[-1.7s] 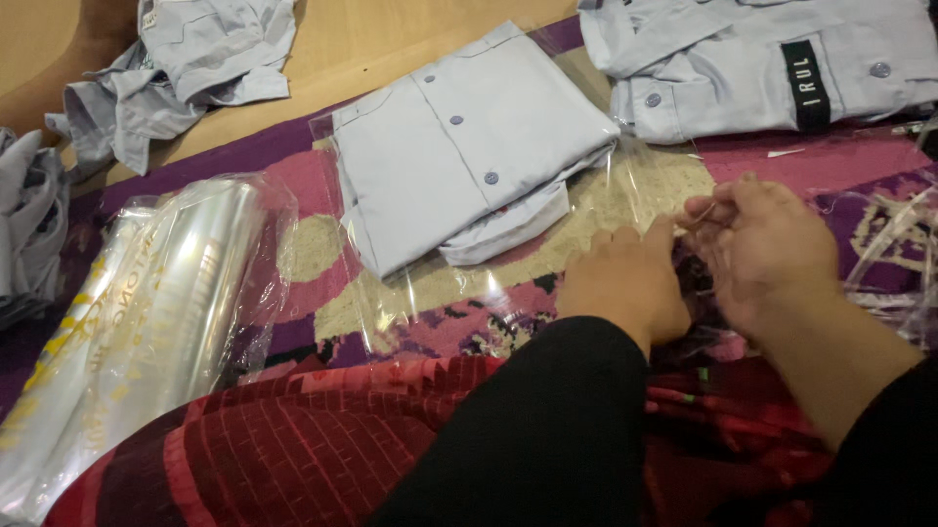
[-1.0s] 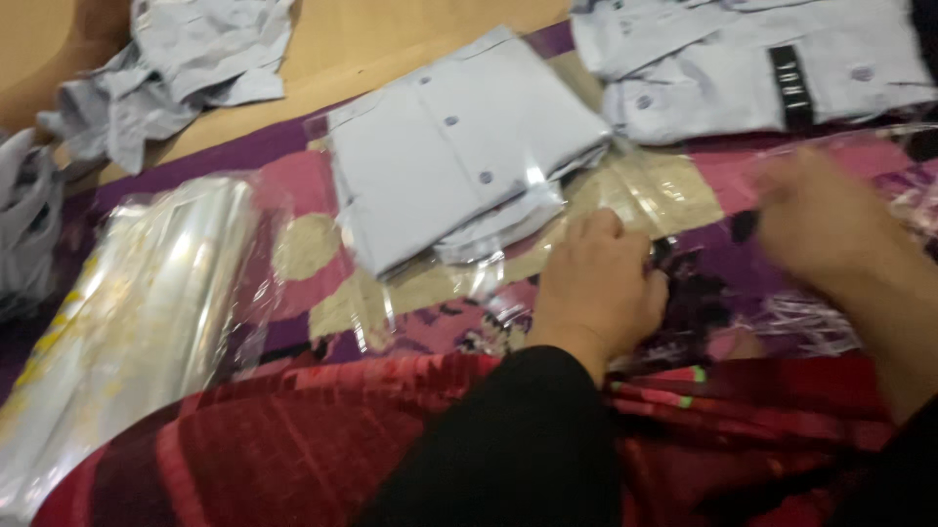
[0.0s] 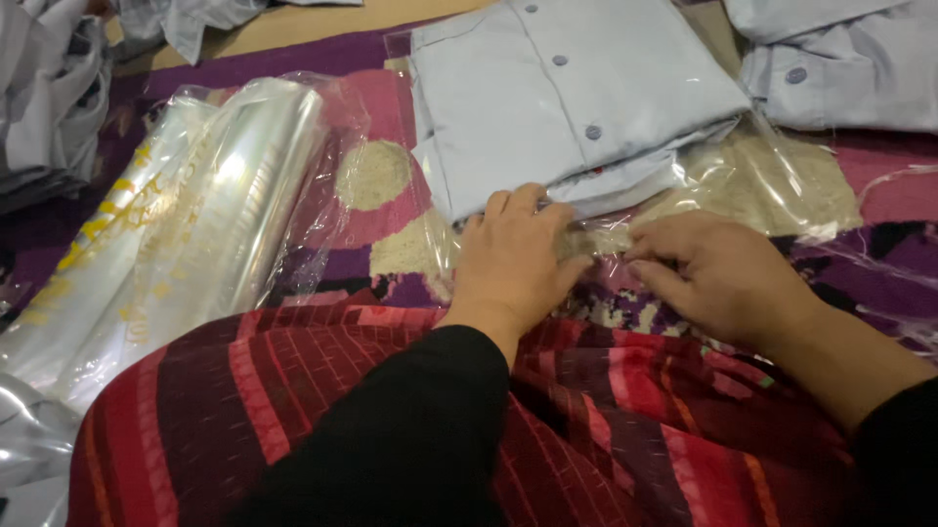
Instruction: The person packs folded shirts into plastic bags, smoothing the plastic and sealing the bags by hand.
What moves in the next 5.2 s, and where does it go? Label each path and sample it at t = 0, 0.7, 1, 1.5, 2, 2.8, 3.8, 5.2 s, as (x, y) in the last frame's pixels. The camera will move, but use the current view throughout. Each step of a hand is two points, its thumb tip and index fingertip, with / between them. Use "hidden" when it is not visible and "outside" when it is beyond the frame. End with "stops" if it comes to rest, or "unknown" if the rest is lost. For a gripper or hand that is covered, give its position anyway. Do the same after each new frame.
folded GALIH DWI shirt in clear plastic bag: (575, 100) (573, 104) (565, 110) (583, 116) (583, 111) (585, 110) (596, 106) (584, 110)
left hand: (588, 264)/(569, 218) (674, 292)/(606, 201) (676, 301)/(614, 209) (664, 302)/(614, 231) (606, 267)/(577, 247) (473, 216)/(452, 229) (484, 176)/(506, 194) (440, 191)/(424, 186)
right hand: (636, 266)/(626, 253) (604, 201)/(595, 190) (601, 160)/(610, 150) (622, 211)/(602, 187) (610, 247)/(596, 198) (594, 260)/(616, 200) (597, 270)/(614, 198) (593, 271)/(601, 207)

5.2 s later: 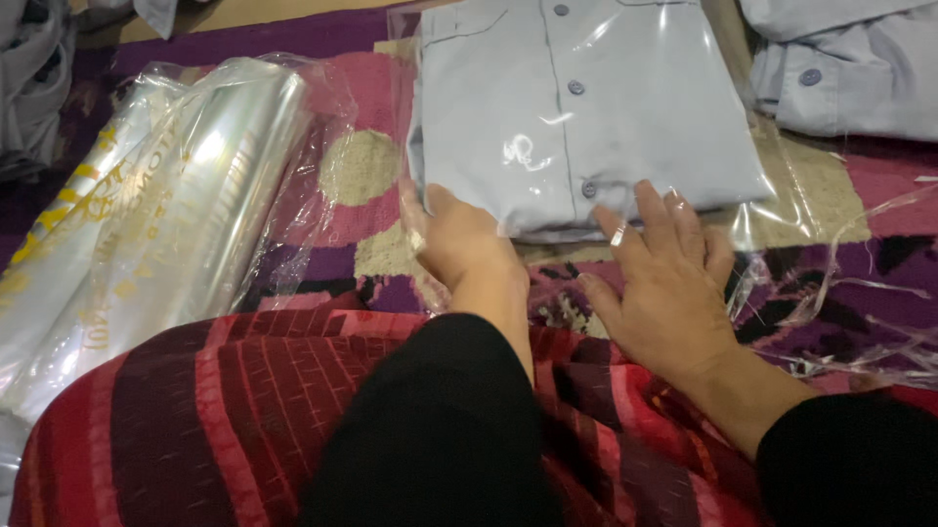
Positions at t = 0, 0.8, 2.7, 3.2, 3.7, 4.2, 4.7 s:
folded GALIH DWI shirt in clear plastic bag: (583, 111) (583, 110) (564, 59) (554, 47) (551, 62) (558, 73) (558, 78)
left hand: (430, 191)/(412, 184) (587, 315)/(560, 254) (433, 144)/(420, 141) (406, 219)/(404, 235) (333, 222)/(382, 164) (421, 256)/(447, 196) (405, 249)/(444, 216)
right hand: (586, 280)/(597, 213) (599, 244)/(567, 202) (765, 81)/(778, 107) (768, 167)/(786, 156) (758, 160)/(729, 136) (757, 157)/(759, 152) (753, 195)/(719, 162)

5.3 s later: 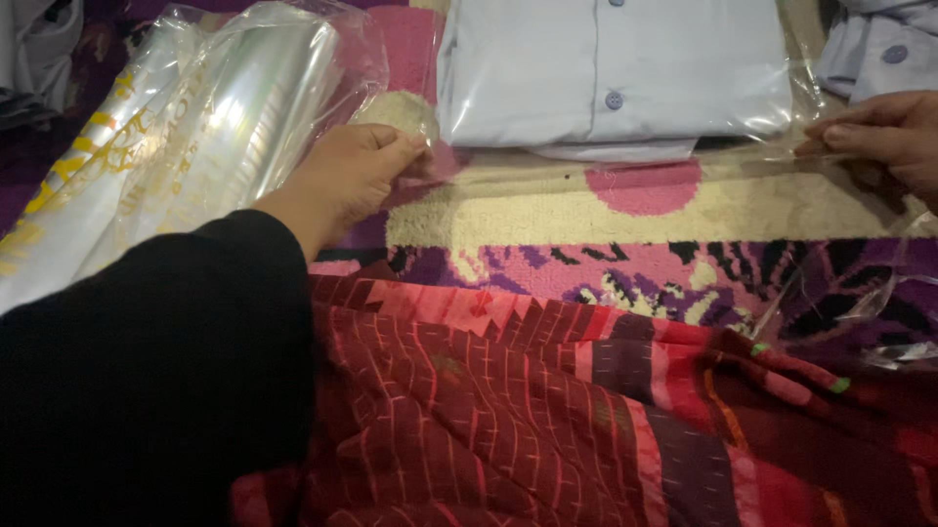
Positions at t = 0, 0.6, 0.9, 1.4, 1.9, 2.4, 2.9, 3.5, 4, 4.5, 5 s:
folded GALIH DWI shirt in clear plastic bag: (614, 41) (615, 36) (619, 38) (619, 51) (619, 43) (612, 46) (589, 36) outside (575, 85) (580, 114) (602, 122)
left hand: (426, 143)/(434, 161) (422, 83)/(410, 123) (421, 84)/(414, 121) (426, 112)/(411, 137) (552, 155)/(524, 61) (545, 198)/(526, 99) (599, 175)/(646, 75) outside (428, 110)/(470, 141) (353, 219)/(373, 193) (417, 110)/(399, 156)
right hand: (832, 128)/(813, 129) (851, 103)/(830, 131) (851, 99)/(825, 127) (821, 113)/(830, 148) (816, 116)/(827, 131) (764, 138)/(777, 161) (772, 128)/(789, 136) (839, 89)/(745, 105) (730, 200)/(736, 190) (744, 178)/(756, 202) (775, 183)/(790, 200)

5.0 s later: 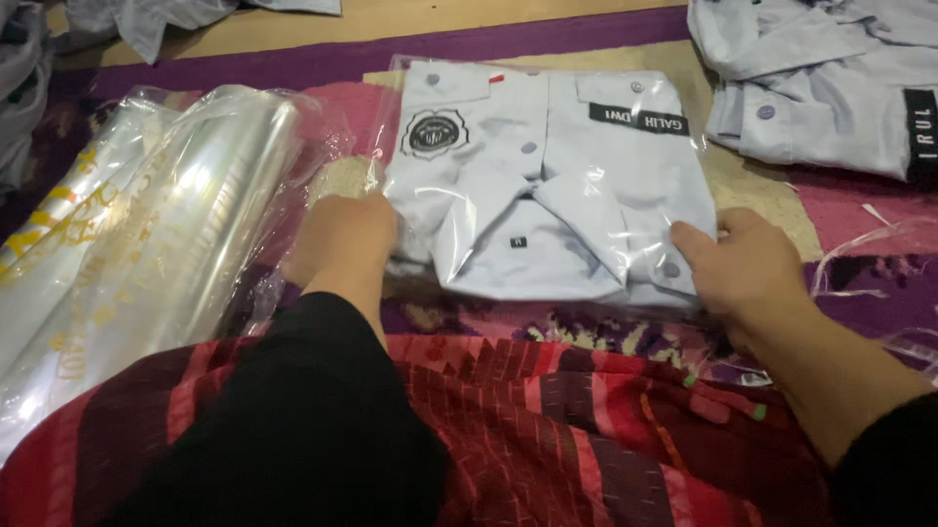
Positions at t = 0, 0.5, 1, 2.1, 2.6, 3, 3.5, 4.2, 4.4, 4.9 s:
folded GALIH DWI shirt in clear plastic bag: (545, 179) (549, 198) (544, 197) outside outside stops
left hand: (366, 185)/(353, 224) (368, 216)/(371, 225) (349, 163)/(381, 173) unknown
right hand: (679, 230)/(698, 243) (688, 226)/(744, 194) (709, 206)/(696, 199) outside (76, 412)/(165, 358) (184, 334)/(229, 315) (178, 337)/(226, 312) (182, 338)/(221, 317) (187, 329)/(220, 306) (238, 222)/(248, 219)

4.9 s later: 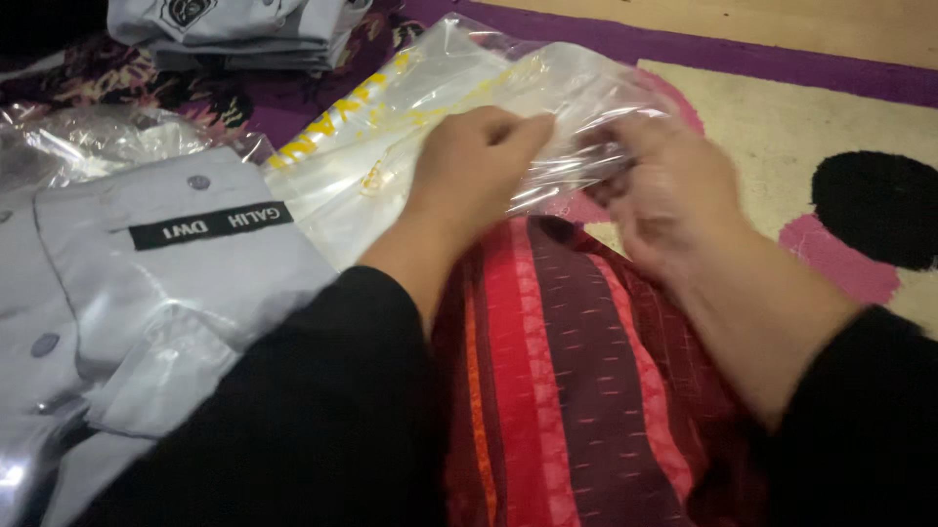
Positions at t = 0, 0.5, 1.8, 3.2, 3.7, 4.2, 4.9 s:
clear plastic bag: (579, 146) (819, 232) (894, 264) (900, 188) (885, 183) (827, 49) (827, 49)
left hand: (564, 136)/(516, 163) (757, 194)/(692, 198) (664, 213)/(668, 203) (724, 249)/(726, 268) (801, 288)/(764, 249) outside/(926, 246) outside
right hand: (602, 130)/(609, 131) outside/(901, 249) outside (823, 258)/(858, 223) outside unknown

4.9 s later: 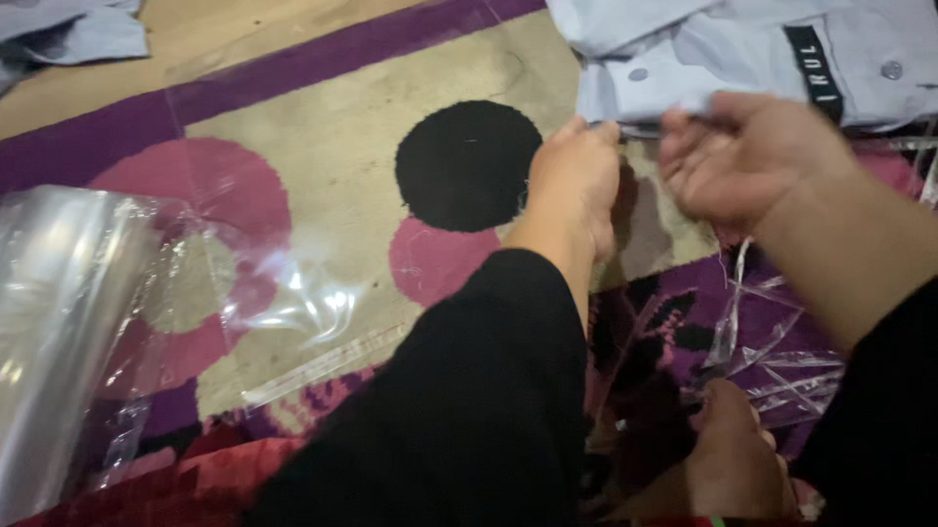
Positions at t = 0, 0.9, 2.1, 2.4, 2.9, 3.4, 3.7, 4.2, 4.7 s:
folded light blue IRUL shirt: (747, 51) (737, 50) (452, 191) (399, 226) (405, 217) (391, 225) (393, 220) (382, 226) (394, 215)
left hand: (613, 123)/(586, 114) (636, 97)/(628, 100) (275, 274)/(267, 245) (210, 292)/(184, 271) (459, 298)/(441, 289) (379, 261)/(395, 274) (407, 248)/(409, 267) (468, 286)/(449, 306) (464, 279)/(446, 303)
right hand: (708, 98)/(687, 98) (692, 64)/(702, 61) (659, 156)/(651, 113) (606, 224)/(598, 194) (565, 216)/(576, 214) (625, 198)/(629, 168) (457, 264)/(457, 237) (447, 328)/(447, 331) (479, 274)/(466, 253)

